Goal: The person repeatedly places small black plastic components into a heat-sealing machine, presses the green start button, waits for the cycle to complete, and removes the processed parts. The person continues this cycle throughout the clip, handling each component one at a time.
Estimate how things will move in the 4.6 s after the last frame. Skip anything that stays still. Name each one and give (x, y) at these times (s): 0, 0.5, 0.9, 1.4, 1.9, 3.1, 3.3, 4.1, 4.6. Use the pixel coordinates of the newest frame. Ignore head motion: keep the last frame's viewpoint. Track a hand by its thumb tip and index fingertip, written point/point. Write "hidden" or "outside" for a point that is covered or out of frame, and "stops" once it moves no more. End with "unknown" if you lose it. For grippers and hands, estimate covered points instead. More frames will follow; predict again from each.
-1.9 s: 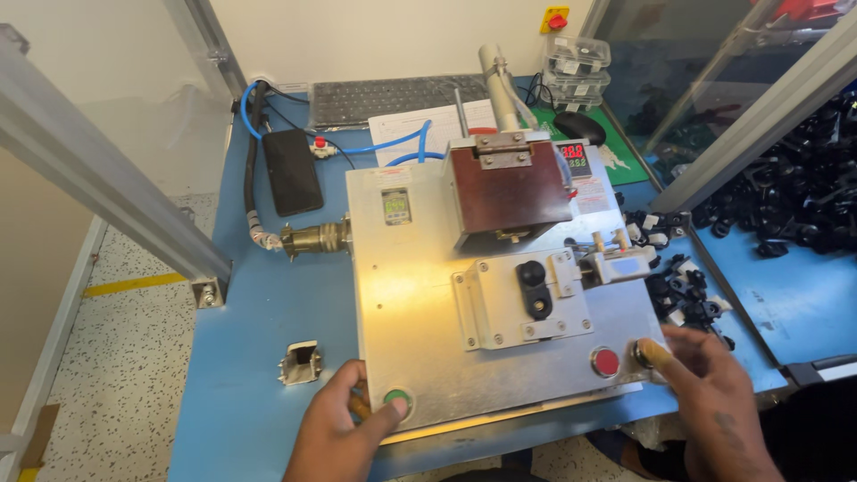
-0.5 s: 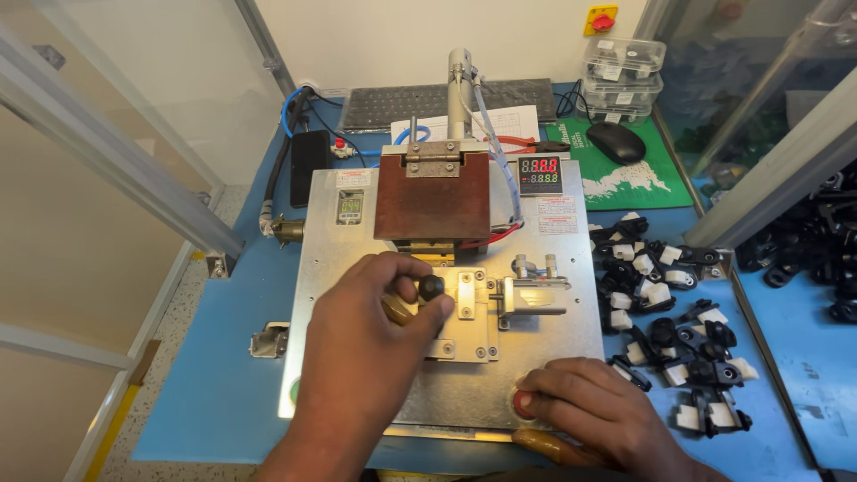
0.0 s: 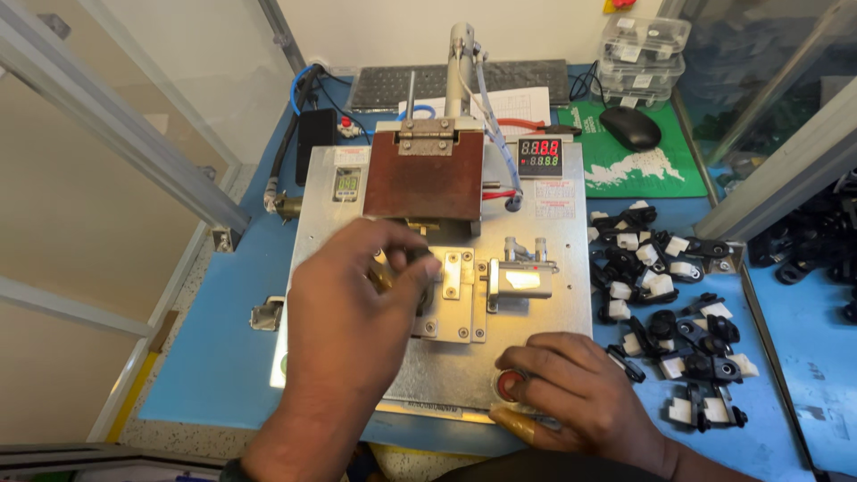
black plastic component: (419, 272) (330, 243) (239, 351) (281, 358) (299, 347) (291, 344) stops
black plastic component: hidden hidden hidden (589, 249) (407, 288) stops
left hand: (431, 263)/(414, 246) (304, 218)/(286, 216) (190, 314)/(203, 309) (261, 349)/(272, 345) (269, 367)/(275, 361) (261, 349)/(279, 360) (273, 361)/(281, 368) (275, 364)/(286, 354) (280, 360)/(287, 358)
right hand: (507, 415)/(510, 385) (509, 414)/(514, 381) (604, 360)/(601, 329) (564, 264)/(579, 242) (370, 282)/(376, 260) (395, 314)/(394, 264) (505, 365)/(552, 325) (555, 377)/(564, 383) (553, 374)/(566, 385)

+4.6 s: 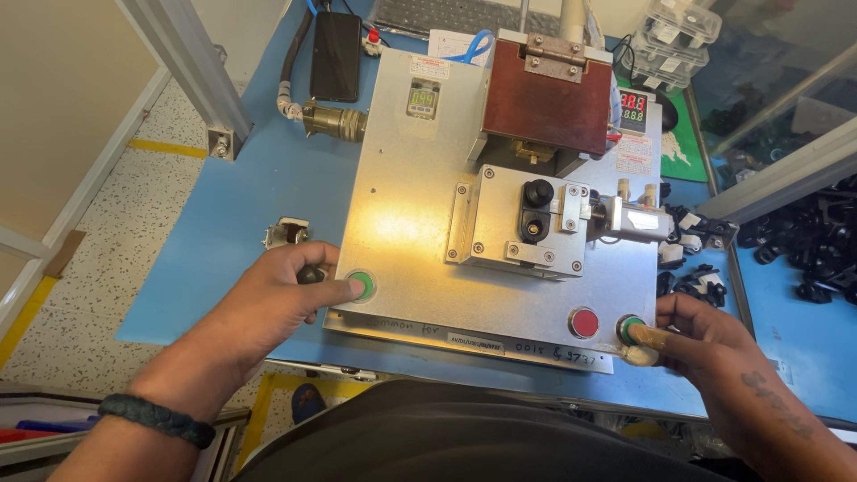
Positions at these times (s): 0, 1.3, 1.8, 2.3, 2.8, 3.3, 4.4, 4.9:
right hand: (631, 317)/(629, 329) (633, 320)/(636, 338) (631, 319)/(637, 335) (627, 327)/(634, 327) (521, 228)/(529, 194) (523, 202)/(533, 193) (539, 200)/(543, 184) (529, 202)/(533, 187)

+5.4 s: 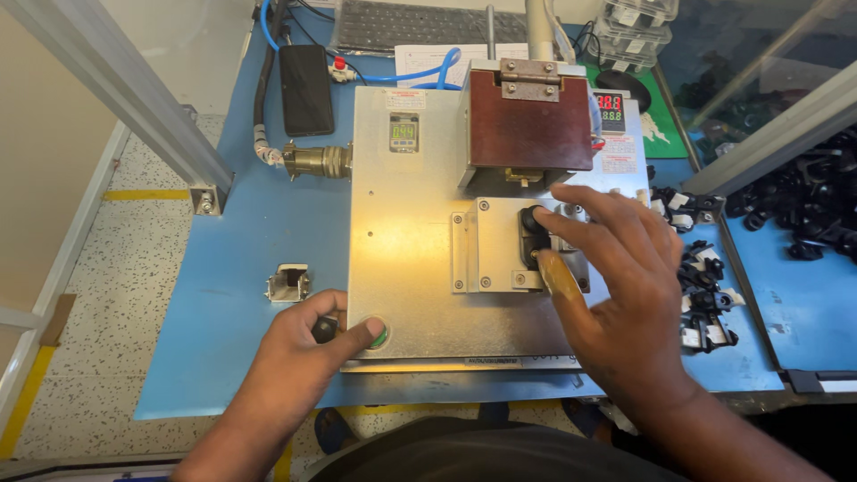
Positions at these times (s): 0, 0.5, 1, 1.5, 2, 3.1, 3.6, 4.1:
black plastic component: (324, 329) (333, 329) (339, 338) (518, 218) (499, 169) (312, 325) (317, 330) (322, 326)
black plastic component: (534, 237) (535, 234) (535, 234) (535, 234) (547, 198) (331, 312) (334, 320) (335, 319)
black plastic component: hidden hidden hidden hidden (642, 219) (548, 235) stops
left hand: (384, 320)/(376, 332) (387, 322)/(377, 330) (390, 327)/(369, 326) (577, 244)/(544, 189) (566, 180)/(535, 177) (366, 312)/(353, 300) (387, 320)/(358, 311) (388, 322)/(348, 315)
right hand: (557, 267)/(558, 229) (644, 318)/(641, 313) (641, 321)/(642, 318) (653, 306)/(630, 277) (657, 224)/(657, 198) (572, 253)/(588, 201) (661, 328)/(682, 293) (647, 323)/(660, 298)

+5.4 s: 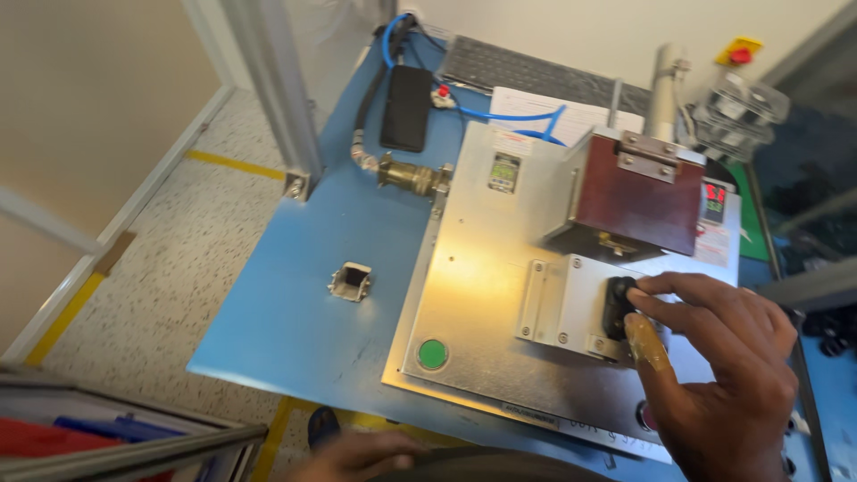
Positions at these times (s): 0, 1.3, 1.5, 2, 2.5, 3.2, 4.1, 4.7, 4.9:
black plastic component: (619, 308) (635, 294) (630, 307) (616, 315) (624, 310) stops
left hand: (331, 371)/(346, 384) outside outside/(463, 480) (343, 383)/(332, 382) (434, 354)/(428, 341) (444, 352)/(435, 343) (445, 353)/(433, 342) (475, 329)/(452, 286) (607, 331)/(588, 289)
right hand: (636, 326)/(641, 306) (655, 305)/(669, 297) (648, 316)/(661, 308) (647, 337)/(652, 323) (710, 424)/(698, 425) (700, 430)/(697, 430) (704, 428)/(699, 429) (692, 447)/(730, 417) (647, 453)/(666, 423)

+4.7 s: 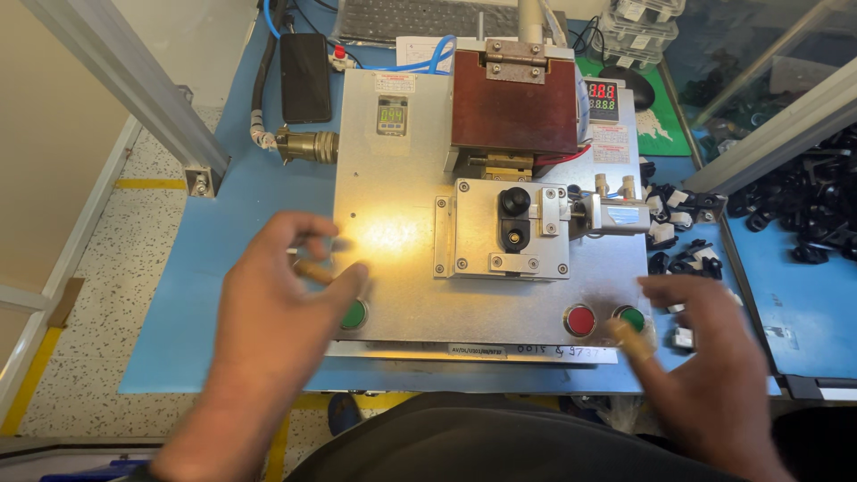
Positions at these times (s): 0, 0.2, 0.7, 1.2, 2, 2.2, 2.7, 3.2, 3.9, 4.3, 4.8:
black plastic component: (514, 220) (514, 220) (514, 211) (514, 214) (515, 216) (515, 217) (365, 98) (152, 334) (140, 411) (142, 408) (159, 406)
left hand: (372, 272)/(343, 236) (485, 238)/(462, 202) (527, 219)/(510, 185) (522, 217)/(511, 190) (525, 206)/(512, 191) (528, 205)/(516, 190) (346, 77)/(326, 73) (147, 296)/(161, 285) (146, 378)/(146, 371) (150, 377)/(147, 371) (159, 368)/(168, 361)
right hand: (615, 333)/(645, 296) (573, 349)/(584, 316) (567, 346)/(580, 322) (567, 346)/(580, 324) stops

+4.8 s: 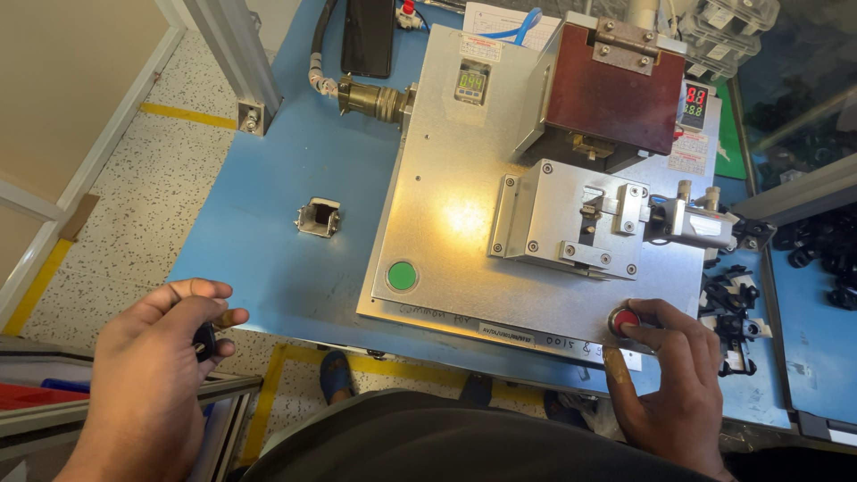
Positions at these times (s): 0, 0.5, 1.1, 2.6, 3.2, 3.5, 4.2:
black plastic component: (202, 340) (260, 329) (349, 284) (370, 294) (365, 298) (351, 289) (363, 252)
black plastic component: hidden hidden hidden hidden hidden (756, 276) (597, 242)
left hand: (212, 302)/(220, 297) (283, 282)/(301, 275) (410, 283)/(393, 279) (423, 283)/(402, 278) (422, 283)/(392, 288) (419, 294)/(388, 281) (411, 274)/(406, 263)
right hand: (609, 357)/(630, 332) (610, 357)/(634, 330) (631, 383)/(643, 336) (665, 377)/(662, 320) (705, 303)/(702, 284) (762, 271)/(755, 251) (578, 182)/(604, 169)

